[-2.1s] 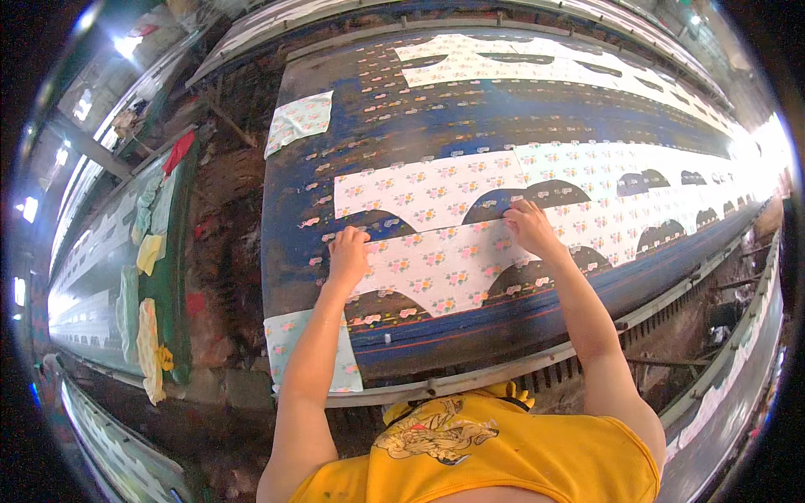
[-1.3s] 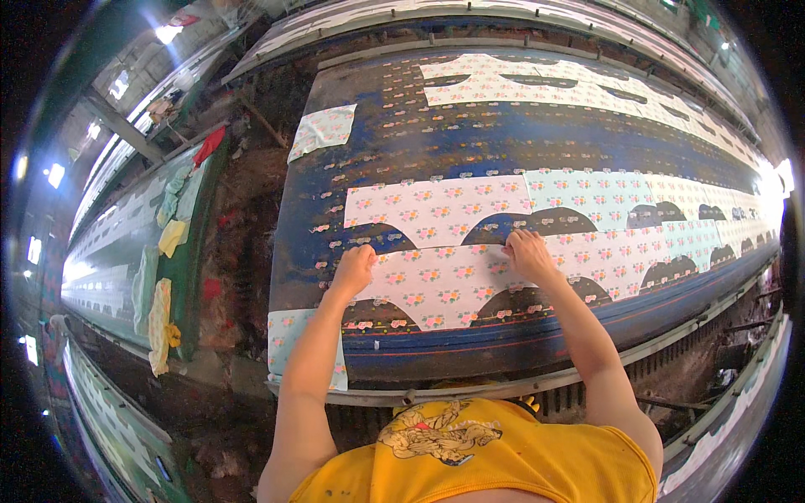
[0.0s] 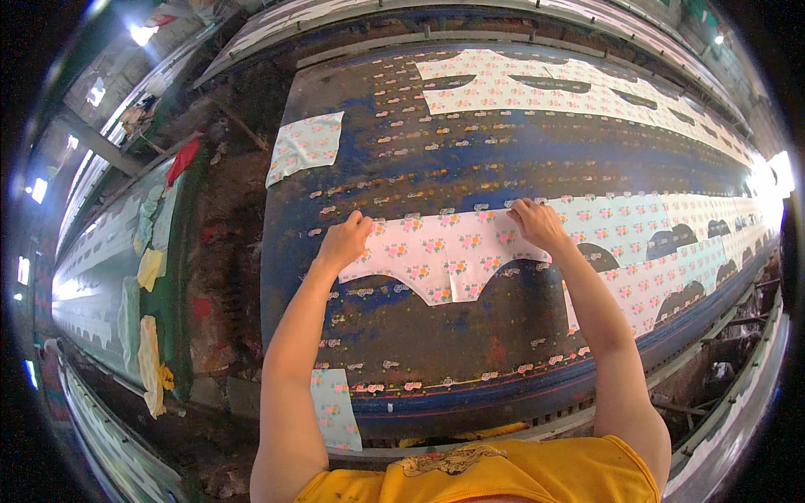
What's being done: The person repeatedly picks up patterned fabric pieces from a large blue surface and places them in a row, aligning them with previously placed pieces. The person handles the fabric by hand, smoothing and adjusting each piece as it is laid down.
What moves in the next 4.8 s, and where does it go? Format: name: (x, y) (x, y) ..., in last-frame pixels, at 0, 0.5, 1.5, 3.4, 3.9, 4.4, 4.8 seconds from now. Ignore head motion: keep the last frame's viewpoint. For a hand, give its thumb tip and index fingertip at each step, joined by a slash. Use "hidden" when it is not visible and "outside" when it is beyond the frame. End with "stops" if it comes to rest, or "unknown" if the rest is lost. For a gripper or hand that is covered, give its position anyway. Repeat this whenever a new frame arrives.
pink floral fabric piece: (445, 251) (444, 251) (462, 380) (448, 378) stops
pink floral fabric piece: (629, 296) (629, 296) (629, 296) (629, 296) (641, 294) (644, 294) (669, 307)
left hand: (370, 231)/(365, 228) (373, 225)/(371, 223) (350, 369)/(338, 373) (547, 326)/(547, 313) (566, 276)/(566, 268) (572, 274)/(569, 274) (598, 294)/(594, 296)
right hand: (511, 213)/(518, 211) (513, 211)/(516, 208) (569, 335)/(575, 330) (631, 299)/(631, 294) (653, 255)/(653, 251) (649, 258)/(652, 254) (668, 273)/(672, 269)

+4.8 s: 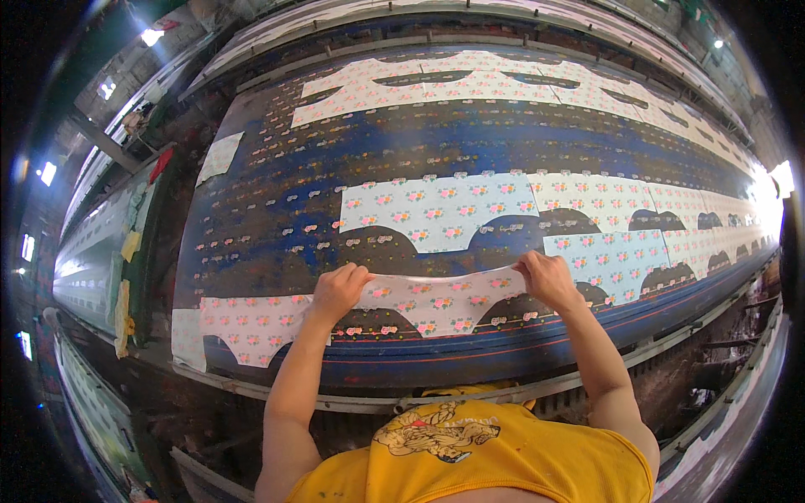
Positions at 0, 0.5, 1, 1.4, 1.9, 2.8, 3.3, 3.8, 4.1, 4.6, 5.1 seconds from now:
pink floral fabric piece: (443, 299) (436, 233) (436, 200) (439, 200) (441, 234) (452, 346) (452, 377) (447, 326) stops
left hand: (372, 276)/(362, 276) (368, 220)/(360, 219) (380, 194)/(373, 192) (376, 191)/(372, 189) (359, 249)/(351, 247) (372, 302)/(363, 301) (369, 312)/(357, 313) (376, 282)/(360, 279) (374, 282)/(358, 280) (352, 250)/(341, 251) (363, 198)/(360, 194)
right hand: (518, 267)/(525, 262) (510, 206)/(516, 203) (494, 183)/(501, 180) (494, 179)/(499, 175) (507, 251)/(512, 245) (528, 303)/(535, 299) (530, 309)/(541, 306) (515, 265)/(525, 261) (520, 262)/(531, 261) (531, 235)/(538, 234) (501, 181)/(502, 176)

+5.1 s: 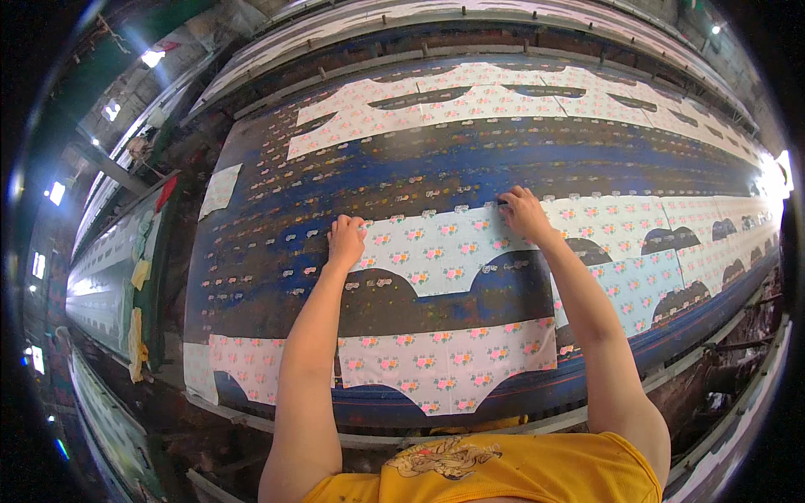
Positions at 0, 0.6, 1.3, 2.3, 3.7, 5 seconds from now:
light blue floral fabric piece: (438, 248) (440, 254) (552, 367) (620, 294) (611, 288) (649, 334)
left hand: (363, 233)/(360, 230) (375, 254)/(374, 252) (442, 336)/(441, 338) (553, 271)/(539, 273) (538, 272)/(537, 267) (579, 312)/(576, 310)
right hand: (505, 210)/(506, 204) (496, 224)/(505, 220) (624, 348)/(630, 349) (655, 257)/(658, 256) (651, 260)/(652, 251) (692, 292)/(692, 287)

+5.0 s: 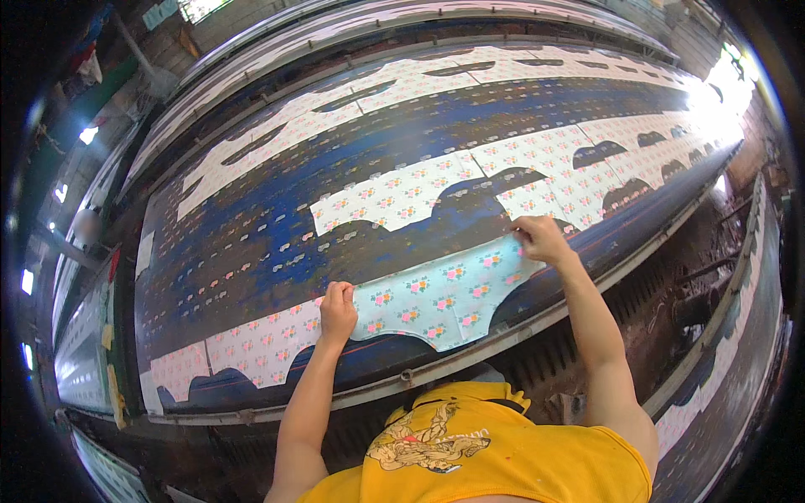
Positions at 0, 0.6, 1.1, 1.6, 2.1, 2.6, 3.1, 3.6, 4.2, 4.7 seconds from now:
cream floral fabric piece: (395, 195) (395, 195) (398, 202) (401, 195) (461, 234) (574, 219) (610, 202) (572, 198) (576, 190) (576, 190)
left hand: (350, 287)/(348, 286) (335, 246)/(331, 236) (328, 212)/(326, 207) (327, 216)/(327, 214) (362, 234)/(359, 234) (483, 225)/(479, 227) (526, 215)/(523, 215) (502, 204)/(496, 206) (489, 184)/(485, 182) (473, 161)/(469, 158)
right hand: (521, 234)/(516, 228) (479, 188)/(481, 186) (452, 165)/(452, 161) (471, 175)/(459, 158) (537, 206)/(531, 193) (616, 202)/(621, 201) (626, 178)/(630, 176) (590, 171)/(592, 170) (586, 155)/(589, 154) (563, 138)/(562, 133)

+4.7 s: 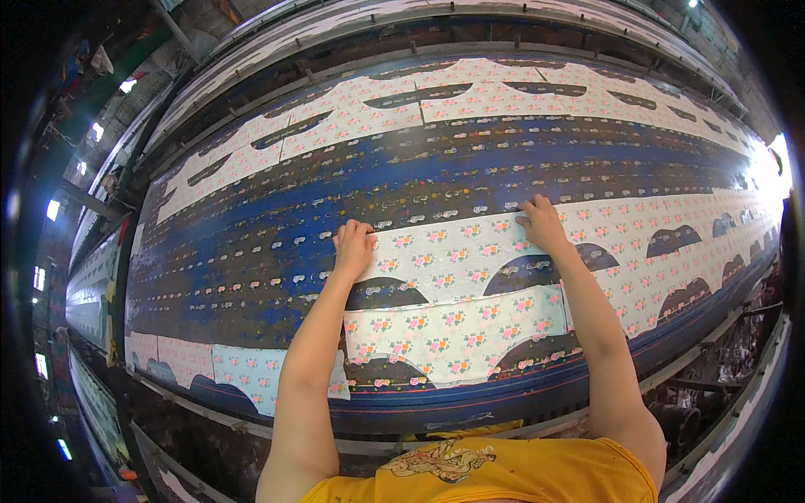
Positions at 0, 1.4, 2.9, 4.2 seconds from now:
cream floral fabric piece: (448, 255) (495, 401) (626, 293) (632, 291)
left hand: (372, 239)/(369, 234) (400, 351)/(398, 346) (561, 272)/(553, 271) (415, 310)/(414, 305)
right hand: (523, 219)/(524, 211) (605, 351)/(609, 351) (657, 253)/(665, 250) (555, 289)/(556, 276)

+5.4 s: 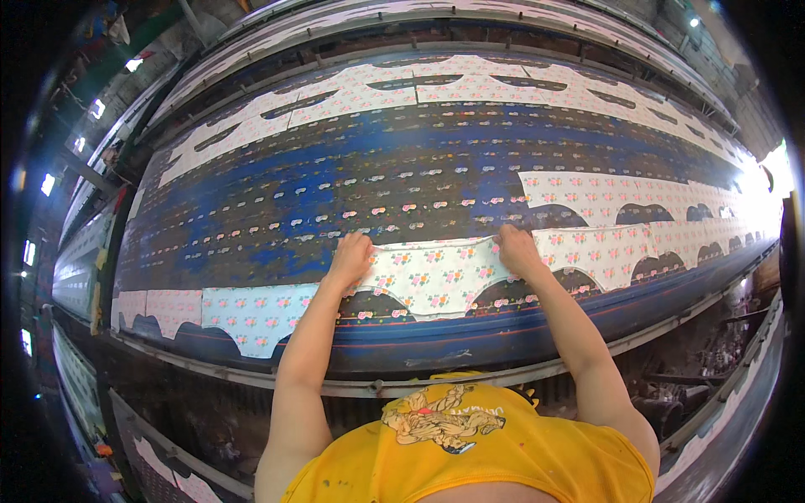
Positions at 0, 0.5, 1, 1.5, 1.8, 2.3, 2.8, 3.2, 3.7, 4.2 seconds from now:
cream floral fabric piece: (435, 274) (436, 327) (430, 302) (445, 297) (442, 299) (434, 304) (433, 308) (426, 308) (446, 299) (446, 299)
left hand: (370, 248)/(368, 248) (337, 302)/(333, 303) (362, 276)/(356, 266) (425, 307)/(424, 303) (430, 339)/(429, 333) (437, 344)/(435, 341) (362, 306)/(358, 298) (359, 306)/(356, 291) (423, 274)/(424, 263) (529, 234)/(529, 227)
right hand: (497, 241)/(503, 238) (534, 283)/(541, 279) (504, 255)/(513, 251) (545, 274)/(549, 272) (520, 292)/(520, 283) (510, 300)/(511, 291) (518, 263)/(518, 255) (498, 279)/(496, 267) (566, 264)/(567, 251) (625, 236)/(624, 230)

